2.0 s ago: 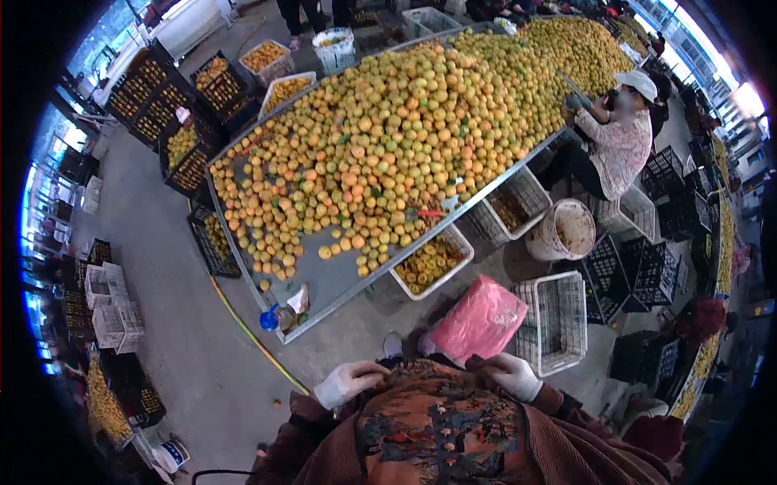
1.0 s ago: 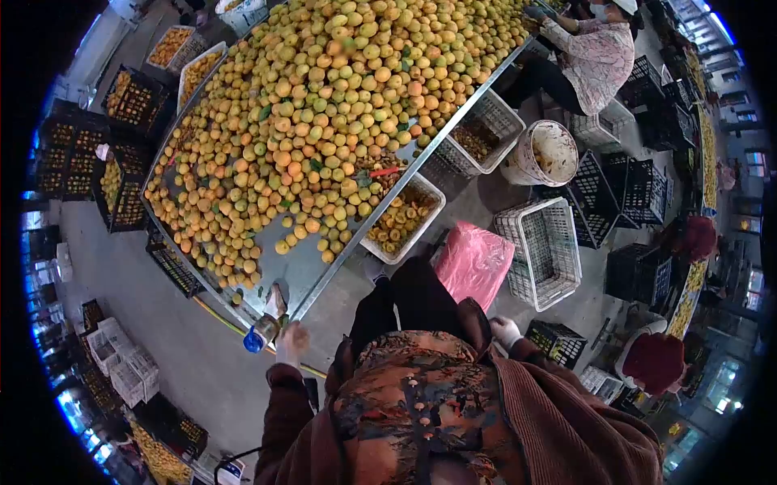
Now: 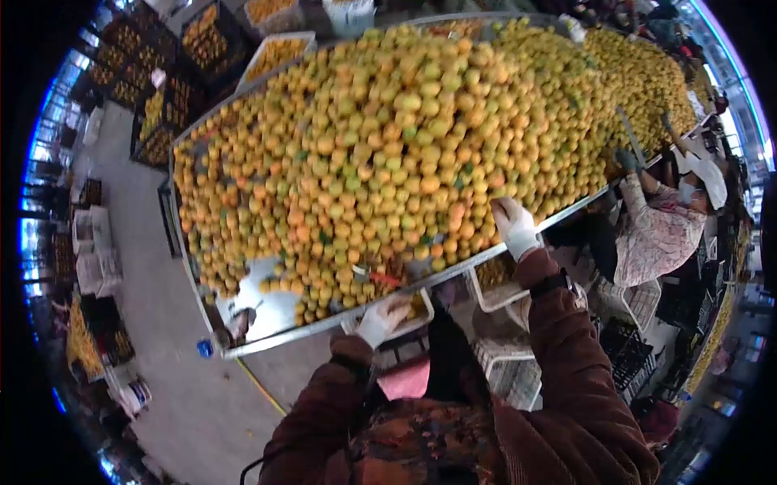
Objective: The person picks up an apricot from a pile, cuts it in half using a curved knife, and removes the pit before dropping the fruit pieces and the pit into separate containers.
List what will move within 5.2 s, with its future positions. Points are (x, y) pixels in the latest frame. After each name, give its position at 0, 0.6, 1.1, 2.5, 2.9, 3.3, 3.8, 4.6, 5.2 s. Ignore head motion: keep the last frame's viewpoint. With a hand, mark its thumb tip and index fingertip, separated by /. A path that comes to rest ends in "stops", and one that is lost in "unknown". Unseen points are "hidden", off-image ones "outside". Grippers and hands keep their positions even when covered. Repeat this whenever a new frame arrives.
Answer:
curved knife with red handle: (379, 276) (374, 275) (385, 271) (361, 295) (359, 303) (359, 294) (357, 302) (355, 293) (352, 296)
white plastic crate of apricot halves: (401, 313) (401, 334) (389, 316) (381, 322) stops
left hand: (407, 313)/(408, 302) (383, 324)/(387, 320) (382, 334)/(387, 327) (347, 321)/(340, 298) (351, 337)/(349, 306) (349, 328)/(351, 301) (334, 327)/(336, 294) (349, 315)/(334, 287) (347, 307)/(335, 288)
right hand: (494, 209)/(495, 204) (384, 281)/(383, 271) (384, 283)/(384, 273) (361, 310)/(358, 300) (361, 317)/(360, 312) (360, 306)/(360, 299) (358, 316)/(359, 306) (357, 308)/(360, 300) (353, 309)/(354, 297)

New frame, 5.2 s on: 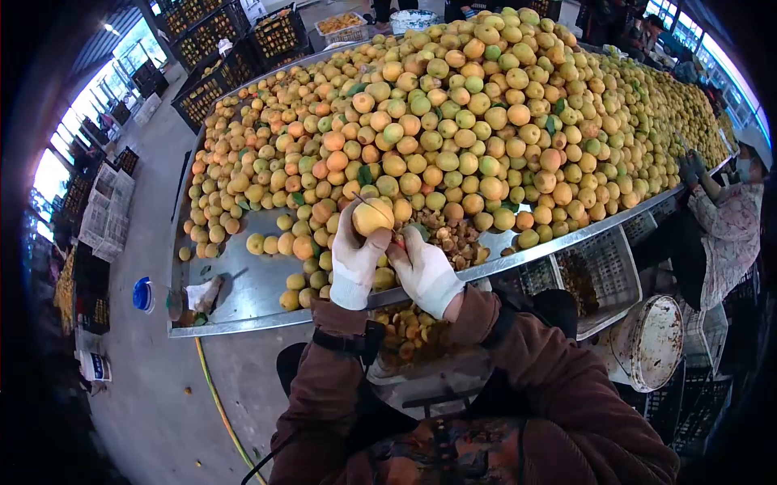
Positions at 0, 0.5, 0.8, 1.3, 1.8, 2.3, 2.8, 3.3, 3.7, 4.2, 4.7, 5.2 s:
curved knife with red handle: (393, 238) (392, 247) (401, 260) (419, 236) (461, 255) (532, 254) (474, 206) (482, 203) (487, 206) (495, 215) stops
yellow apricot: (373, 217) (372, 227) (354, 240) (410, 262) (422, 304) (437, 322) (409, 257) stops
left hand: (384, 228)/(368, 199) (380, 242)/(370, 215) (327, 231)/(361, 216) (401, 252)/(397, 238) (380, 288)/(423, 297) (414, 312)/(438, 297) (397, 250)/(399, 237) (407, 248)/(405, 230) (406, 251)/(403, 237) (416, 263)/(395, 238) (399, 255)/(387, 233) (404, 259)/(398, 236)
right hand: (393, 251)/(398, 231) (395, 261)/(405, 244) (399, 273)/(411, 258) (411, 248)/(426, 253) (449, 268)/(443, 264) (500, 251)/(494, 278) (442, 197)/(443, 229) (460, 192)/(457, 221) (465, 188)/(455, 222) (478, 194)/(467, 223) (479, 201)/(467, 226) (478, 204)/(473, 227)

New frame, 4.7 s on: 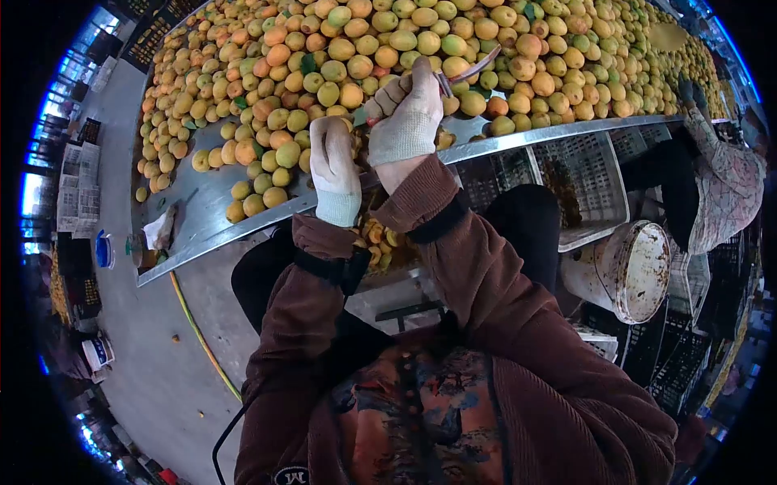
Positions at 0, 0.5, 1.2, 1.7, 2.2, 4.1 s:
curved knife with red handle: (447, 82) (453, 91) (448, 90) (454, 83) (424, 105) (367, 121)
yellow apricot: (352, 139) (360, 142) (362, 143) (358, 138) (388, 173) hidden
left hand: (338, 138)/(323, 115) (347, 145)/(338, 119) (344, 140)/(335, 120) (340, 124)/(347, 117) (379, 162)/(384, 159) (329, 158)/(330, 130)
right hand: (429, 62)/(414, 93) (432, 71)/(425, 98) (422, 70)/(416, 101) (438, 62)/(432, 92) (391, 111)/(405, 97) (361, 145)/(359, 138)

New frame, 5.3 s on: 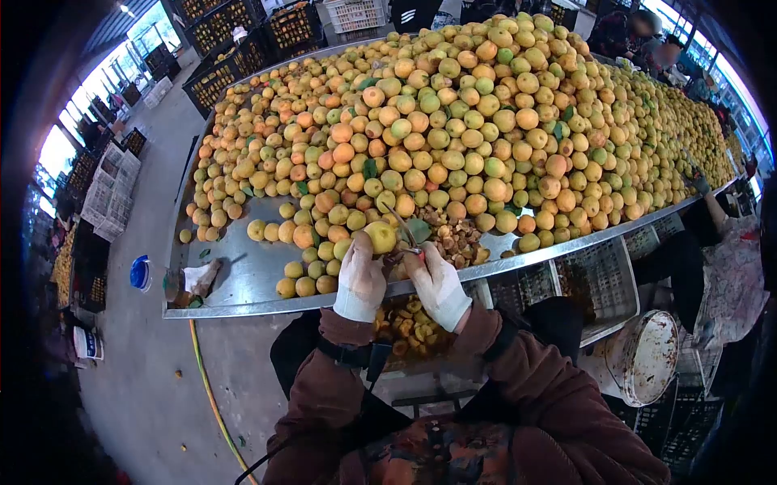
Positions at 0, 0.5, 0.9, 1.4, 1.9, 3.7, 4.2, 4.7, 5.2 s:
curved knife with red handle: (412, 246) (404, 255) (409, 252) (409, 250) (404, 249) (406, 260) (444, 231) (407, 300) (468, 225)
yellow-green apricot: (380, 238) (388, 234) (395, 233) (388, 230) (389, 232) (418, 280) (427, 266) (413, 306) (453, 268)
left hand: (384, 248)/(376, 228) (377, 241)/(387, 223) (388, 232)/(382, 214) (401, 251)/(372, 207) (390, 242)/(396, 221) (406, 261)/(423, 252) (422, 271)/(420, 247) (417, 296)/(427, 283) (411, 300)/(420, 290)
right hand: (409, 258)/(415, 255) (404, 267)/(411, 255) (406, 264)/(416, 254) (402, 263)/(409, 253) (401, 266)/(409, 251) (417, 266)/(429, 254) (434, 240)/(439, 251) (407, 296)/(411, 281) (460, 237)/(449, 234)

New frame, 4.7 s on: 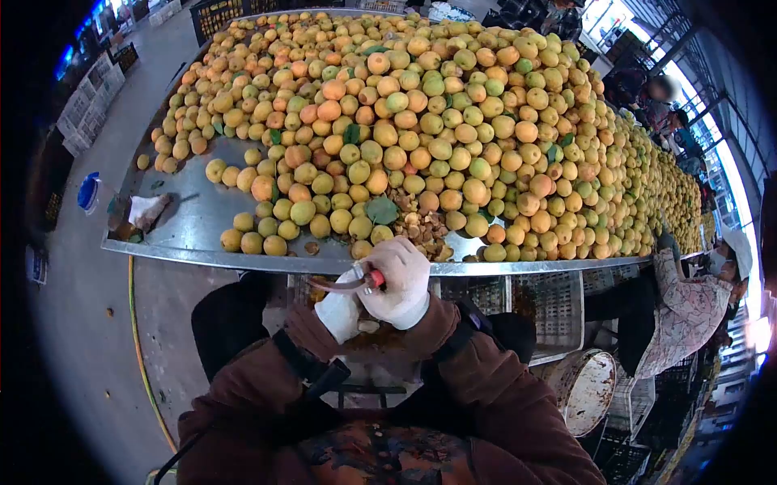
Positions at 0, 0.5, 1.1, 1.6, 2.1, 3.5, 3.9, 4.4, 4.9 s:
curved knife with red handle: (364, 283) (448, 217) (412, 221) (481, 217) (498, 218) (502, 222) (489, 228) (490, 227) (424, 223)
yellow-green apricot: (368, 291) (420, 259) (381, 259) (380, 250) (398, 253) (407, 251) (408, 253) (399, 256) (389, 253)
left hand: (373, 281)/(387, 268) (365, 283)/(376, 274) (371, 249)/(374, 249) (366, 237)/(369, 238) (386, 239)/(390, 233) (416, 268)/(411, 231) (410, 270)/(408, 238) (411, 278)/(407, 245) (385, 239)/(400, 230)
right hand: (365, 278)/(373, 262) (438, 227)/(425, 221) (389, 232)/(384, 236) (458, 207)/(445, 228) (474, 199)/(459, 226) (480, 205)/(467, 236) (471, 211)/(461, 239) (476, 209)/(466, 241) (411, 236)/(407, 227)

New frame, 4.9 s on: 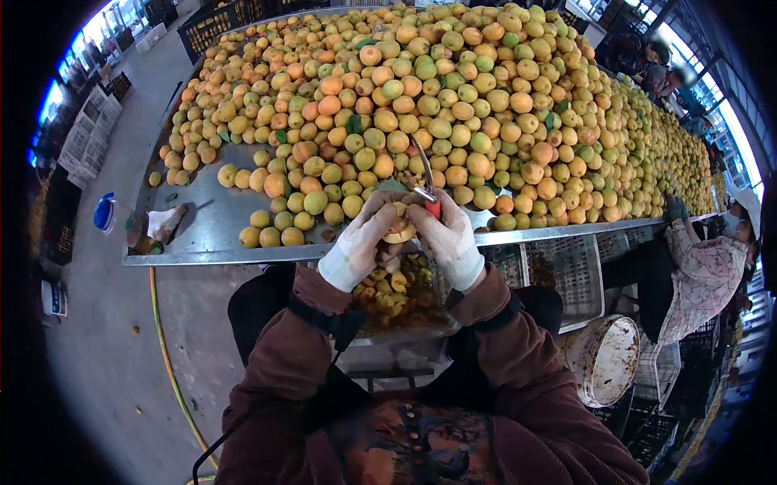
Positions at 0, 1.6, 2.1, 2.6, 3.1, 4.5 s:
curved knife with red handle: (429, 194) (389, 221) (421, 196) (432, 198) (465, 204) (400, 217)
golden yellow apricot: hidden (383, 202) (396, 213) (407, 229) (434, 224) hidden
orange-yellow apricot: (384, 166) (384, 166) (384, 166) (384, 166) (384, 167) (373, 200)
left hand: (393, 212)/(407, 204) (350, 186)/(389, 183) (387, 203)/(394, 201) (402, 213)/(400, 213) (393, 184)/(391, 171) (392, 211)/(382, 182)
right hand: (417, 208)/(413, 200) (378, 233)/(380, 231) (404, 208)/(407, 197) (412, 217)/(415, 202) (451, 210)/(439, 216) (398, 234)/(391, 234)

